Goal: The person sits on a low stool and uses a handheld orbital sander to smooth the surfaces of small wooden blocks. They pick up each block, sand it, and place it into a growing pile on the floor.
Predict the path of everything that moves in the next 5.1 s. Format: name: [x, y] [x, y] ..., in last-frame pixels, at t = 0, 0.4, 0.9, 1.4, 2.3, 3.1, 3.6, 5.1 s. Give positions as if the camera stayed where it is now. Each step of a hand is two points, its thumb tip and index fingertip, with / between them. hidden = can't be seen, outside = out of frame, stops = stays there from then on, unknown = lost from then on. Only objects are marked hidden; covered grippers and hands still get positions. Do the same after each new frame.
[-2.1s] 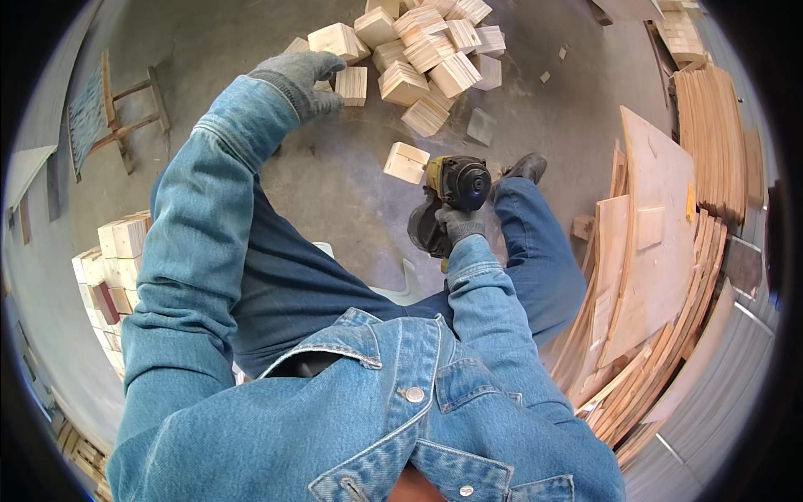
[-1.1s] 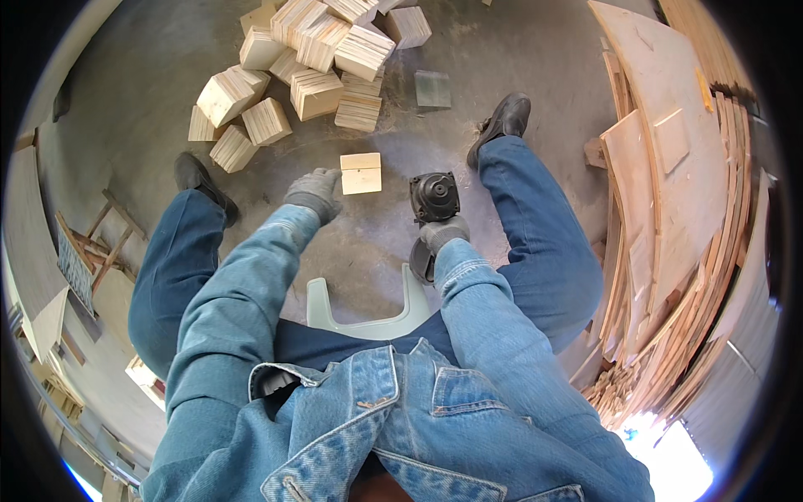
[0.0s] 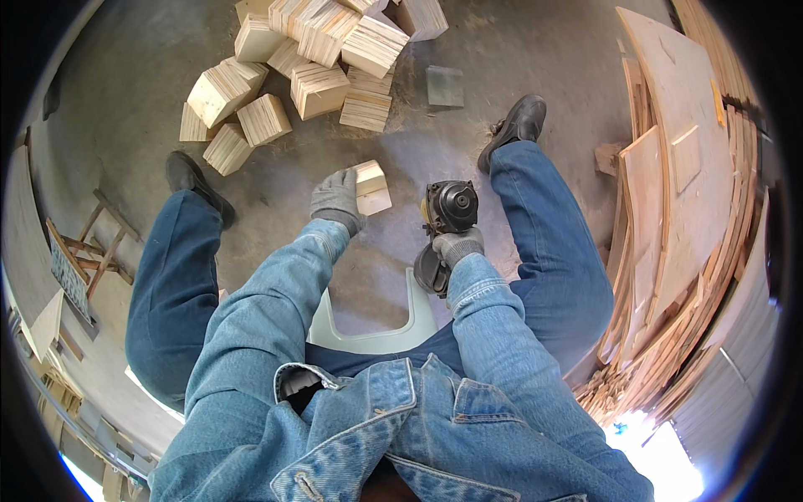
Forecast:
black and yellow power tool: [448, 216] [446, 214] [446, 215] [441, 212] [440, 197] [410, 193] [440, 186] [433, 211]
plywood block with seam: [371, 187] [379, 204] [382, 204] [364, 162] [364, 162] [364, 162] [364, 162] [370, 158]
left hand: [359, 212]/[348, 173] [368, 218]/[360, 194] [377, 224]/[370, 196] [366, 220]/[366, 202] [240, 152]/[223, 113] [175, 227]/[158, 192] [188, 223]/[168, 184] [351, 187]/[364, 143]
right hand: [437, 244]/[439, 238] [438, 245]/[439, 241] [436, 245]/[438, 240] [433, 240]/[436, 232] [430, 227]/[432, 223] [400, 228]/[401, 215] [425, 221]/[430, 201] [425, 242]/[430, 230]

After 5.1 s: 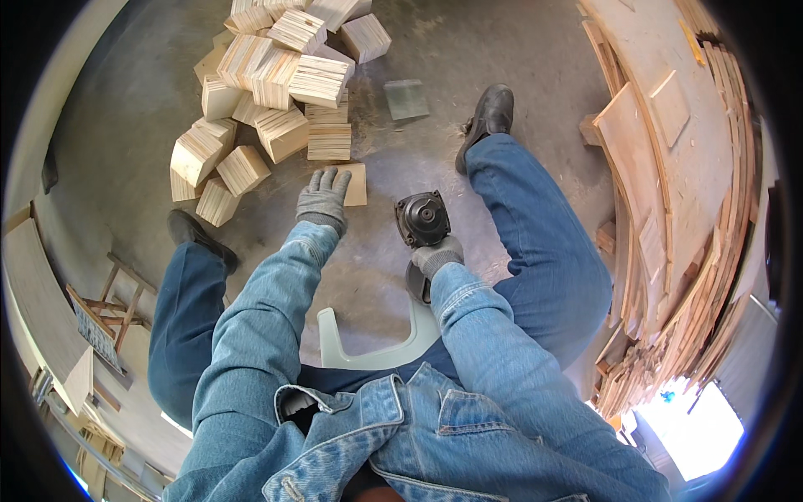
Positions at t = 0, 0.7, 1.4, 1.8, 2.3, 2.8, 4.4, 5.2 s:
black and yellow power tool: [423, 223] [434, 227] [431, 222] [419, 204] [416, 201] [417, 212] [413, 208] [410, 206]
plywood block with seam: [350, 184] [356, 184] [357, 218] [302, 195] [121, 392] [233, 421] hidden hidden
left hand: [338, 215]/[342, 172] [338, 209]/[349, 171] [360, 231]/[335, 209] [276, 206]/[280, 186] [132, 411]/[114, 392] [240, 421]/[227, 432] [296, 450]/[279, 455] [162, 379]/[142, 376]
right hand: [420, 256]/[424, 243] [426, 257]/[427, 251] [422, 249]/[425, 245] [415, 235]/[421, 231] [421, 236]/[423, 236] [422, 245]/[425, 240] [420, 243]/[425, 243] [409, 240]/[419, 226]

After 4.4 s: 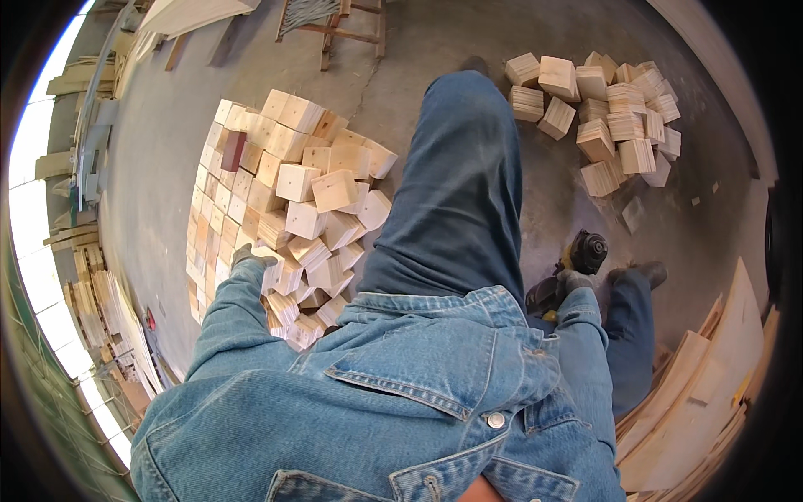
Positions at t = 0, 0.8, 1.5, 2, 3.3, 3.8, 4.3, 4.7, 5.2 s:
black and yellow power tool: [583, 256] [573, 255] [565, 262] [564, 277] [572, 259] [575, 258] [602, 263] [592, 240] [599, 245]
layered plywood block: [558, 77] [558, 77] [558, 77] [560, 79] [571, 209] stops
left hand: [274, 261]/[250, 245] [359, 75]/[351, 50] [544, 90]/[558, 49] [545, 90]/[555, 57] [543, 212]/[561, 187] [591, 132]/[602, 107] [534, 94]/[537, 73] [538, 101]/[537, 75] [538, 100]/[539, 76]
right hand: [560, 276]/[561, 279] [552, 268]/[559, 270] [552, 272]/[553, 268] [547, 285]/[549, 282] [556, 272]/[558, 273] [554, 273]/[556, 274] [578, 268]/[580, 270] [571, 253]/[577, 249] [577, 252]/[581, 251]

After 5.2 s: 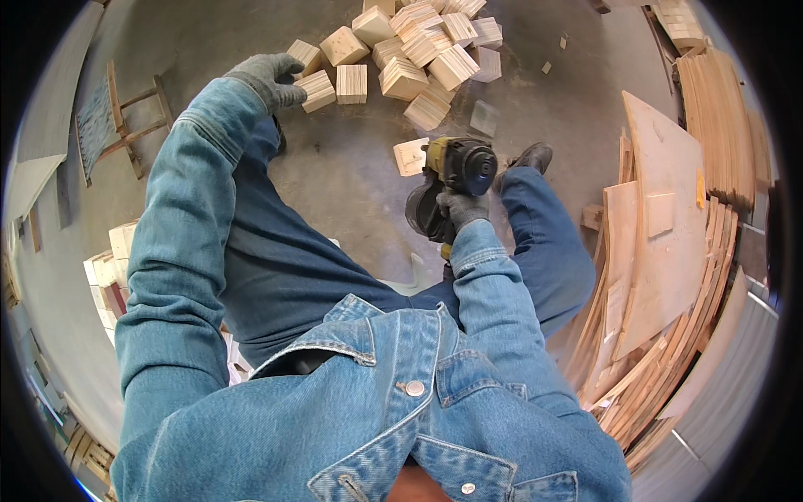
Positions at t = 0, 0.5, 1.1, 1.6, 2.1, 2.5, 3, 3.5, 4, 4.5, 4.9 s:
black and yellow power tool: [455, 176] [466, 201] [452, 202] [449, 202] [450, 202] [448, 195] [448, 198] [448, 193] [450, 195] [449, 201] [467, 198]
layered plywood block: [409, 157] [409, 157] [409, 157] [420, 163] [398, 164] [393, 182] [399, 185] [388, 145] [408, 158] stops
left hand: [298, 97]/[292, 68] [308, 96]/[305, 71] [356, 140]/[365, 115] [404, 162]/[426, 148] [391, 155]/[398, 150] [370, 187]/[378, 164] [385, 196]/[396, 168] [390, 165]/[375, 135] [387, 171]/[377, 151] [379, 176]/[367, 167] [387, 84]/[377, 77]
right hand: [437, 197]/[441, 192] [446, 220]/[450, 219] [439, 227]/[439, 228] [437, 224]/[440, 221] [438, 225]/[443, 223] [437, 220]/[443, 220] [438, 223]/[442, 221] [440, 217]/[443, 215] [438, 218]/[443, 216] [436, 227]/[440, 224] [451, 219]/[454, 218]

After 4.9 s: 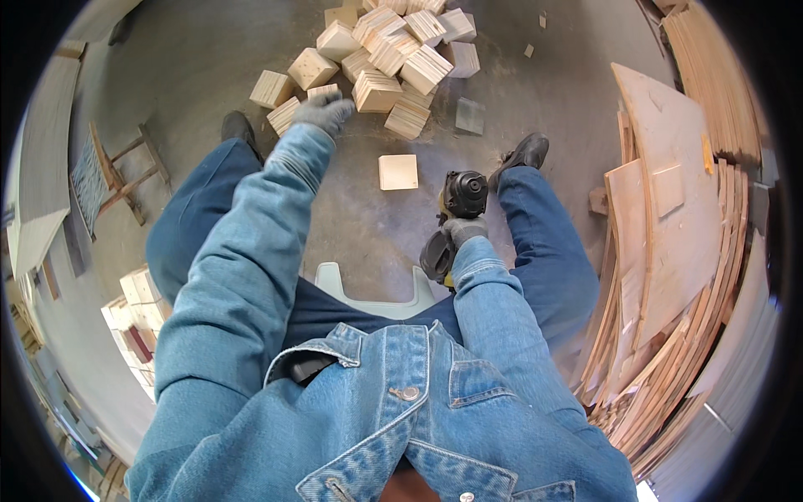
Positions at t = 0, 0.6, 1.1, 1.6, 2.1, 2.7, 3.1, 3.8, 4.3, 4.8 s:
black and yellow power tool: [460, 205] [431, 192] [421, 186] [451, 188] [459, 204] [459, 206] [458, 208] [457, 206] [459, 201] [454, 192]
layered plywood block: [398, 172] [398, 172] [398, 172] [398, 172] [398, 172] [398, 172] [395, 175] [388, 176] [396, 125] [126, 112]
left hand: [353, 103]/[345, 97] [228, 121]/[220, 97] [244, 140]/[236, 109] [257, 137]/[250, 106] [283, 142]/[277, 114] [360, 189]/[367, 150] [377, 195]/[386, 153] [381, 185]/[371, 165] [364, 133]/[375, 122] [104, 179]/[127, 113]
right hand: [447, 229]/[449, 227] [419, 222]/[422, 215] [411, 216]/[414, 207] [437, 215]/[442, 211] [441, 226]/[445, 226] [441, 229]/[443, 229] [442, 227]/[443, 226] [441, 231]/[443, 230] [439, 221]/[442, 222] [435, 218]/[439, 220]

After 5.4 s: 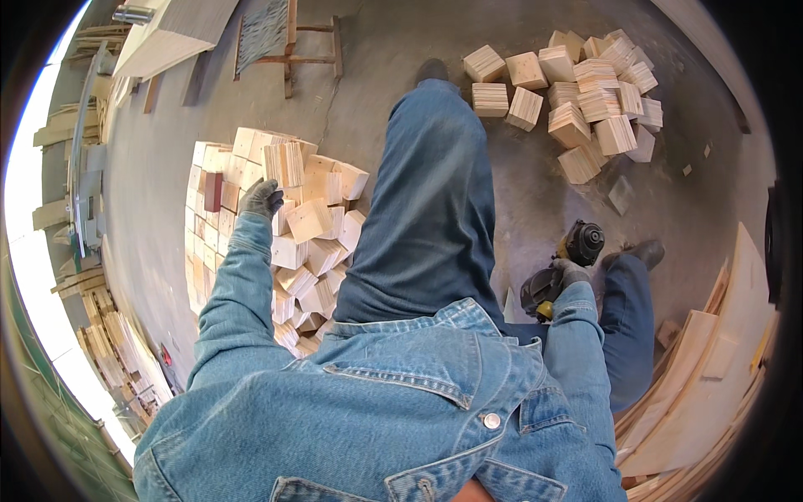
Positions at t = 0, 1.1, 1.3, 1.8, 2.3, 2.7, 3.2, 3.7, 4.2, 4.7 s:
black and yellow power tool: [577, 250] [578, 246] [578, 243] [567, 238] [572, 247] [579, 261] [569, 270] stops
layered plywood block: [284, 164] [261, 270] [264, 271] hidden hidden hidden hidden hidden hidden hidden
layered plywood block: [524, 109] [524, 109] [524, 109] [524, 109] [524, 109] [524, 109] [526, 110] [528, 117] [525, 176] [541, 191]
left hand: [271, 181]/[267, 176] [247, 251]/[228, 259] [249, 237]/[232, 245] [268, 169]/[255, 161] [432, 36]/[428, 7] [532, 90]/[521, 56] [528, 114]/[511, 85] [527, 119]/[520, 89] [523, 177]/[523, 143] [526, 192]/[528, 167]
right hand: [556, 260]/[561, 263] [557, 258]/[559, 263] [554, 255]/[555, 263] [550, 257]/[552, 263] [551, 261]/[552, 266] [557, 270]/[557, 273] [550, 276]/[550, 278] [551, 280]/[552, 282] [554, 269]/[551, 276] [552, 277]/[553, 279]

